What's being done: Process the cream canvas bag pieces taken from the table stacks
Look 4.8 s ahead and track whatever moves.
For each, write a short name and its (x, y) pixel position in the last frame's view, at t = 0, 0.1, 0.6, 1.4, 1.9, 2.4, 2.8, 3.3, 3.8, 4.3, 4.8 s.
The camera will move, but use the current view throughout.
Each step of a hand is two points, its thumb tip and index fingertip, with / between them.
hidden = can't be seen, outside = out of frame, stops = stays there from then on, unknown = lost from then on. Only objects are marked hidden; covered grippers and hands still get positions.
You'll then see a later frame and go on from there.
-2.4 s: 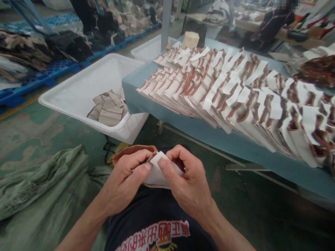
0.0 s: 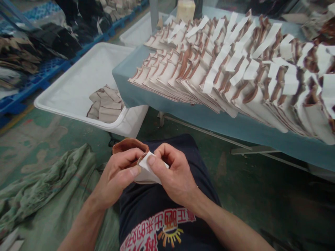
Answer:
cream canvas bag piece with brown lining and white label: (142, 164) (142, 164) (142, 165) (142, 165) (143, 167) (142, 165) (144, 164) (144, 164) (145, 162) (148, 172) (155, 182)
left hand: (141, 167)/(142, 172) (144, 168)/(144, 172) (145, 165)/(142, 175) (143, 161)/(149, 174) (142, 160)/(145, 174) (149, 163)/(150, 172) (148, 167)/(152, 176) (144, 165)/(151, 169) (143, 165)/(147, 173) (138, 164)/(141, 168) (149, 170)/(150, 173)
right hand: (146, 158)/(157, 165) (147, 158)/(156, 166) (147, 158)/(157, 168) (152, 162)/(158, 172) (151, 160)/(158, 169) (151, 159)/(159, 169) (154, 160)/(161, 170) (150, 160)/(158, 168) (143, 166)/(149, 169) (147, 183)/(153, 191) (168, 171)/(165, 173)

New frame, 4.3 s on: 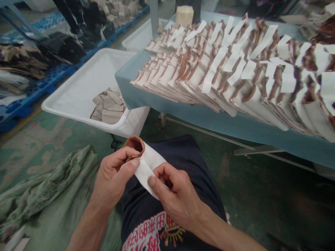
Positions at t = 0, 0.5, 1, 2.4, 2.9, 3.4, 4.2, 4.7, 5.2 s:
cream canvas bag piece with brown lining and white label: (149, 167) (156, 176) (156, 178) (163, 181) (161, 184) (158, 184) (157, 178) (157, 184) (161, 184)
left hand: (139, 160)/(142, 163) (149, 164)/(151, 167) (150, 168)/(151, 177) (155, 167)/(154, 173) unknown
right hand: (148, 178)/(154, 186) (167, 164)/(165, 167) (154, 164)/(158, 169) (160, 162)/(168, 166) (145, 161)/(162, 168) (139, 178)/(151, 172) (157, 166)/(164, 168) (148, 192)/(163, 187) (148, 192)/(176, 188)

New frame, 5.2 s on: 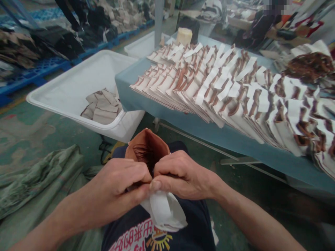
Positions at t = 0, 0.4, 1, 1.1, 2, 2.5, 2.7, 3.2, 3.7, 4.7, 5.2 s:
cream canvas bag piece with brown lining and white label: (156, 183) (158, 181) (160, 186) (158, 186) (165, 176) (166, 171) (168, 171) (163, 173) (148, 171) (128, 173) (125, 168)
left hand: (152, 178)/(137, 196) (152, 184)/(138, 194) (151, 188)/(142, 196) (146, 183)/(137, 189) (152, 155)/(145, 166) (164, 149)/(151, 163) (154, 161)/(143, 165) (151, 135)/(136, 157) (156, 150)/(138, 168) (122, 135)/(101, 150) (119, 144)/(97, 157)
right hand: (145, 187)/(169, 187) (161, 185)/(168, 191) (147, 195)/(169, 194) (152, 194)/(172, 192) (191, 138)/(196, 151) (167, 146)/(170, 149) (159, 149)/(176, 156) (183, 136)/(188, 148) (170, 140)/(161, 144) (149, 143)/(161, 149) (150, 137)/(159, 145)

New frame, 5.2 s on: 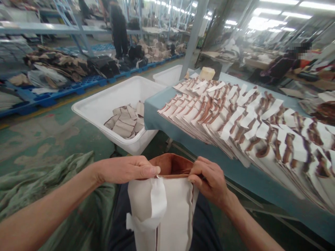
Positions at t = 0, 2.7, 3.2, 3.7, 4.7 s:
cream canvas bag piece with brown lining and white label: (169, 119) (170, 118) (166, 121) (157, 127) (194, 186)
left hand: (165, 180)/(137, 185) (164, 109)/(161, 114) unknown
right hand: (188, 175)/(193, 182) (179, 121)/(175, 126) (187, 114)/(183, 115) (170, 142)/(181, 132) (213, 198)/(203, 197)

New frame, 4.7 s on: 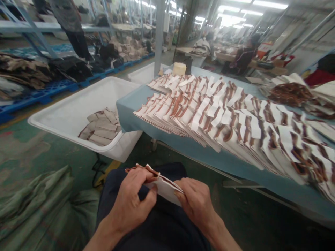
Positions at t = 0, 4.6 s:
cream canvas bag piece with brown lining and white label: (160, 184) (179, 197)
right hand: (175, 191)/(171, 192) (204, 167)/(198, 178)

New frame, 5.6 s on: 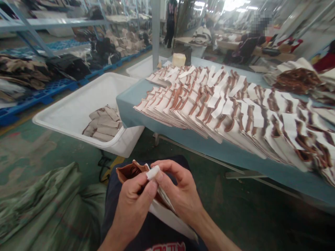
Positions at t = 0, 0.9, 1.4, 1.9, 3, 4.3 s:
cream canvas bag piece with brown lining and white label: (157, 199) (148, 191) (149, 191) (149, 187) (141, 183) (144, 200)
left hand: (157, 180)/(162, 189) (136, 175)/(139, 190) (146, 182)/(147, 197) (149, 179)/(150, 192) (142, 176)/(145, 189) (152, 210)/(149, 225)
right hand: (155, 173)/(152, 174) (162, 170)/(161, 179) (159, 184)/(157, 192) (157, 180)/(151, 183) (150, 174)/(149, 174) (150, 207)/(159, 205)

